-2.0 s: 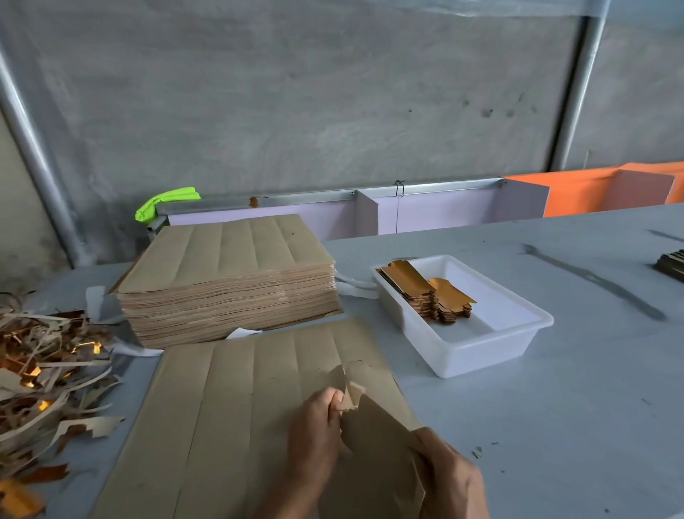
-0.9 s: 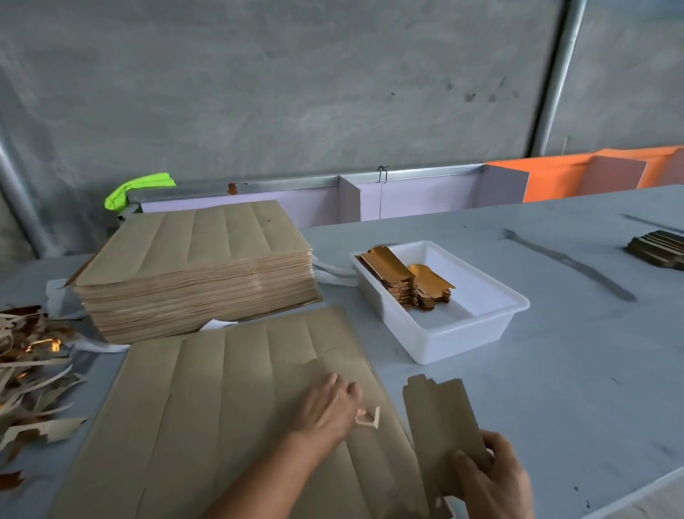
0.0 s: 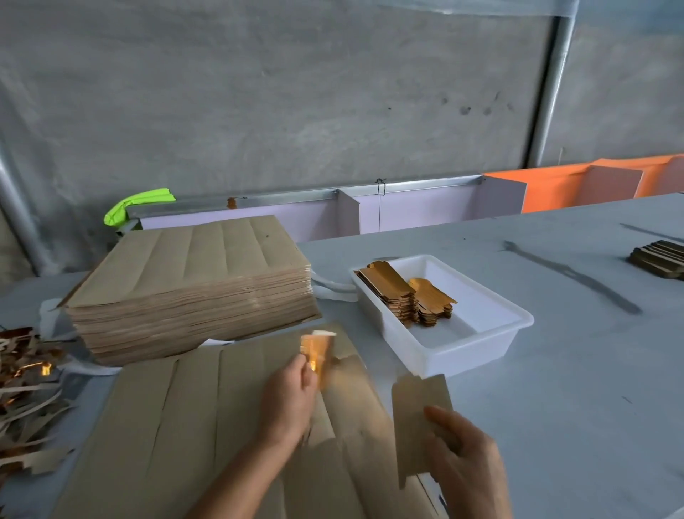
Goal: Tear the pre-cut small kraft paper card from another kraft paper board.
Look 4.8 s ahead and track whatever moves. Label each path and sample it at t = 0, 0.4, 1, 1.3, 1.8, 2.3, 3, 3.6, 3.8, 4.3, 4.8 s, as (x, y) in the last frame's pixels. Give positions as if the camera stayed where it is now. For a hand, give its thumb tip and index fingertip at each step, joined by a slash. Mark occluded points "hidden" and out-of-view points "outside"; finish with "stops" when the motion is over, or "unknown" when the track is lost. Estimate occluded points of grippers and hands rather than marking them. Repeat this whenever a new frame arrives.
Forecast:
bunch of small kraft cards: (421, 423) (335, 382) (351, 392) (369, 381) (370, 392) (388, 400) (313, 335) (323, 335) (322, 334) (319, 341) (355, 339)
pre-cut kraft paper board: (237, 433) (229, 416) (237, 425) (234, 435) (227, 441) (232, 431) (209, 444) (205, 423) (210, 411) (206, 410) (221, 415)
left hand: (304, 363)/(310, 375) (310, 382)/(312, 388) (344, 448)/(326, 410) (342, 445)/(326, 408) (304, 363)/(305, 333) (281, 325)/(279, 334) (287, 341)/(299, 341) (295, 352)/(316, 356) (298, 346)/(316, 351) (293, 332)/(306, 343) (201, 332)/(219, 325)
right hand: (428, 440)/(419, 407) (332, 339)/(331, 370) (361, 386)/(362, 398) (386, 382)/(380, 391) (374, 386)/(385, 397) (395, 396)/(406, 401) (308, 338)/(309, 321) (293, 351)/(303, 341) (299, 341)/(298, 339) (321, 333)/(314, 345) (369, 356)/(371, 353)

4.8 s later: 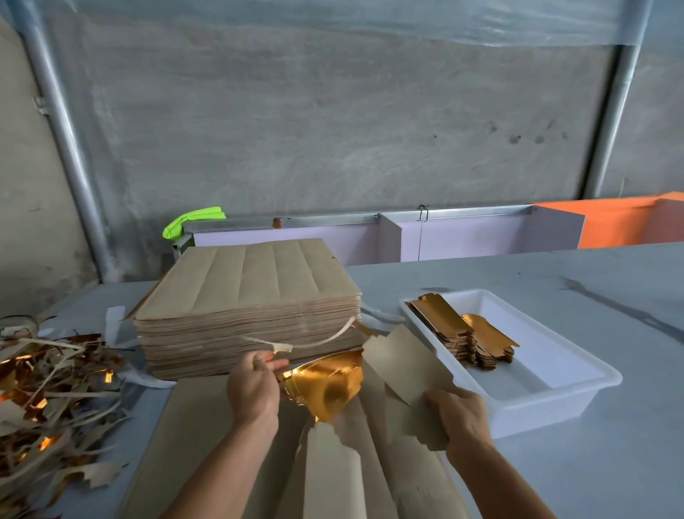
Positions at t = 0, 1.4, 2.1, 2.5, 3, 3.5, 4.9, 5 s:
bunch of small kraft cards: (411, 380) (382, 415) (447, 457) (502, 477) outside outside outside outside
pre-cut kraft paper board: (273, 449) (274, 502) outside outside outside outside outside outside
small gold-faced kraft card: (326, 383) (340, 435) (315, 385) (315, 404) (305, 437) stops
left hand: (256, 357)/(274, 351) (339, 368)/(348, 388) (297, 362)/(292, 360) (298, 390)/(298, 389) outside outside outside outside
right hand: (428, 400)/(429, 397) (395, 407)/(389, 400) (465, 439)/(454, 435) (516, 477)/(512, 463) outside/(515, 509) outside/(540, 498) (388, 506)/(393, 517) (402, 502)/(404, 511)

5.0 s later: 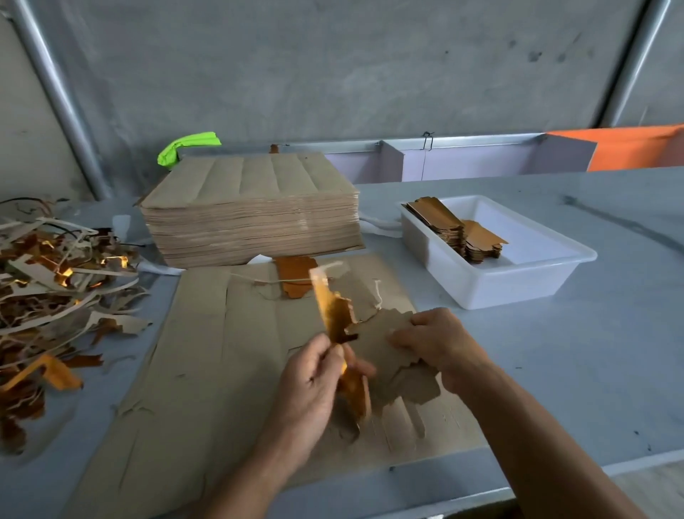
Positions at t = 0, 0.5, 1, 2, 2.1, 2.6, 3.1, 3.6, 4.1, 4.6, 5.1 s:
bunch of small kraft cards: (393, 358) (404, 379) (422, 365) (392, 326) (385, 324) (432, 303) (435, 305) (389, 291) (407, 289) (406, 267) (373, 255)
pre-cut kraft paper board: (237, 380) (234, 376) (237, 373) (238, 360) (239, 362) (231, 362) (233, 365) (251, 315) stops
small gold-faced kraft card: (296, 275) (296, 275) (296, 275) (296, 275) (296, 275) (296, 275) (296, 275) (296, 275) (306, 259) (330, 277) (340, 277)
left hand: (337, 343)/(354, 354) (350, 361)/(344, 305) (360, 344)/(347, 334) (324, 316)/(327, 312) (339, 339)/(344, 320) (324, 365)/(331, 345) (339, 363)/(349, 349) (319, 287)/(286, 283) (317, 281)/(316, 289) (335, 276)/(316, 282) (339, 296)/(330, 296)
right hand: (388, 335)/(390, 341) (407, 378)/(401, 351) (426, 344)/(430, 337) (391, 289)/(391, 301) (376, 274)/(384, 301) (439, 306)/(438, 302) (443, 300)/(457, 284) (393, 281)/(412, 253) (410, 280)/(428, 257) (421, 265)/(428, 210) (380, 263)/(370, 255)

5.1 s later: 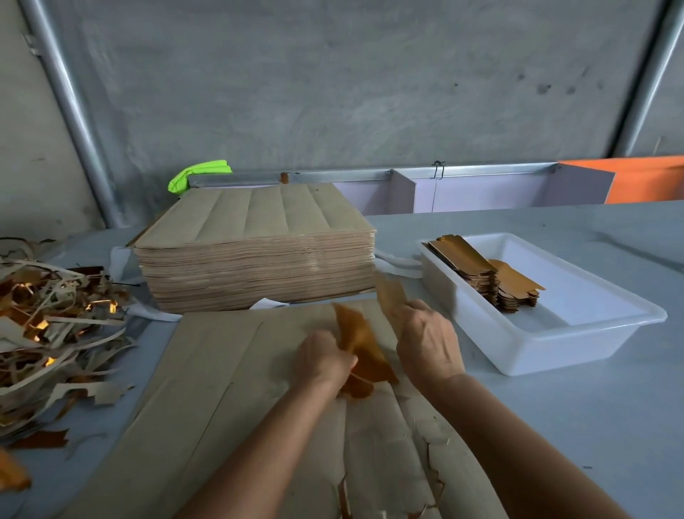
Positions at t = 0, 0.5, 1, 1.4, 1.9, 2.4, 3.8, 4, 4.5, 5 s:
bunch of small kraft cards: (395, 308) (395, 321) (401, 319) (386, 329) (408, 308) (487, 292) (458, 344) (450, 337) (440, 304) (406, 361)
pre-cut kraft paper board: (244, 412) (244, 412) (244, 412) (244, 412) (244, 412) (231, 396) (261, 380) (261, 381) (262, 370) (263, 372)
small gold-faced kraft card: (361, 351) (388, 326) (395, 293) hidden hidden hidden hidden hidden hidden hidden
left hand: (354, 354)/(344, 355) (411, 345)/(406, 330) (374, 324)/(360, 298) (365, 272)/(366, 279) (403, 381)/(375, 322) (309, 329)/(323, 330) (376, 357)/(389, 364) (381, 395)/(393, 398) (363, 381)/(368, 388) (385, 405)/(386, 414)
right hand: (405, 319)/(391, 308) (387, 314)/(388, 337) (407, 305)/(397, 305) (392, 311)/(384, 321) (417, 298)/(412, 299) (493, 287)/(501, 281) (470, 328)/(457, 309) (460, 324)/(443, 315) (445, 297)/(436, 313) (373, 331)/(378, 334)

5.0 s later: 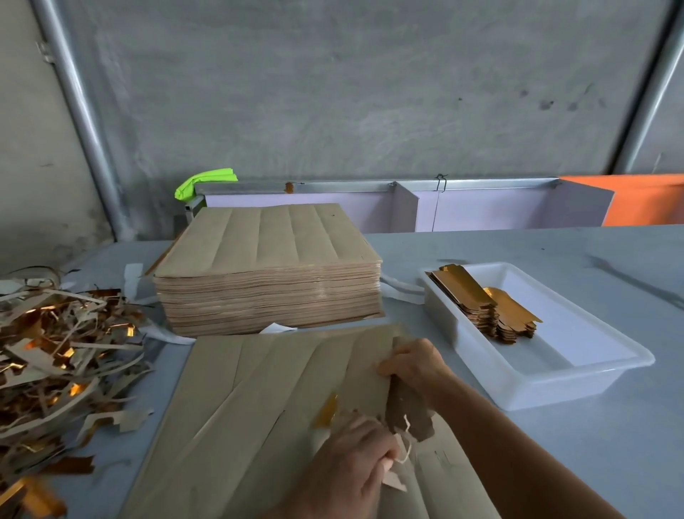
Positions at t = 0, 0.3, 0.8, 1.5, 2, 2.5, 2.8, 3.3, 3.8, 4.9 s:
bunch of small kraft cards: (408, 396) (439, 376) (453, 370) (404, 353) (426, 350) (461, 375) (415, 403) (366, 393) (402, 383) (506, 398)
pre-cut kraft paper board: (283, 423) (311, 414) (314, 408) (284, 422) (278, 428) (270, 438) (266, 439) (281, 444) (282, 450) (290, 455)
left hand: (391, 447)/(391, 458) (321, 433)/(322, 435) (197, 386)/(185, 393) (349, 326)/(330, 319) (306, 305)/(296, 309) (304, 309)/(286, 278) (315, 409)/(283, 384) (344, 384)/(350, 386) (343, 443)/(329, 395) (453, 474)/(416, 434)
right hand: (378, 366)/(382, 368) (414, 345)/(418, 342) (441, 332)/(438, 331) (401, 338)/(394, 341) (439, 345)/(440, 357) (486, 376)/(473, 332) (425, 383)/(401, 359) (349, 370)/(351, 395) (414, 378)/(409, 383) (563, 369)/(522, 369)

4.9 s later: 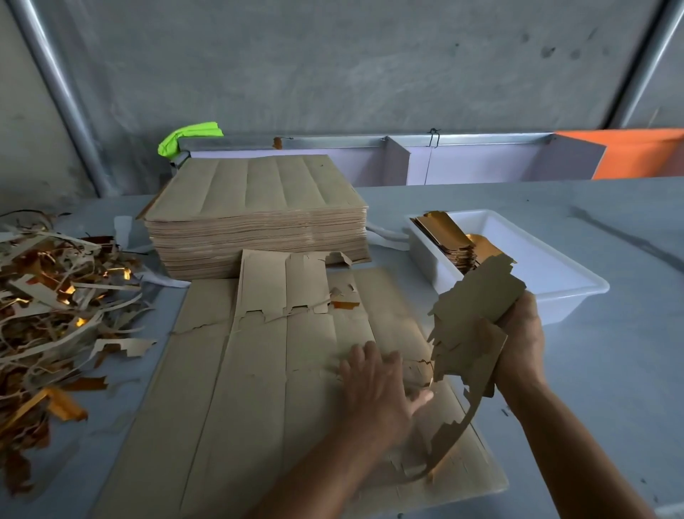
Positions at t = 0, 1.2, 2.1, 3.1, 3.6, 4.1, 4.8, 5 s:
bunch of small kraft cards: (472, 316) (394, 404) (465, 326) (400, 328) (442, 343) (494, 367) (365, 447) (350, 450)
notched kraft and gold offcut strip: (465, 412) (427, 381) (378, 400) (468, 462) (468, 462) (370, 439) (301, 386) (269, 472)
left hand: (424, 382)/(394, 354) (304, 319)/(315, 316) (296, 354)/(304, 360) (377, 351)/(363, 295) (402, 485)/(393, 415) (360, 415)/(359, 409) (274, 360)/(282, 360) (328, 376)/(320, 365)
right hand: (522, 289)/(487, 291) (369, 350)/(372, 360) (479, 317)/(478, 307) (387, 327)/(391, 317) (434, 337)/(445, 324) (486, 355)/(489, 342) (337, 374)/(334, 389) (325, 376)/(331, 400)

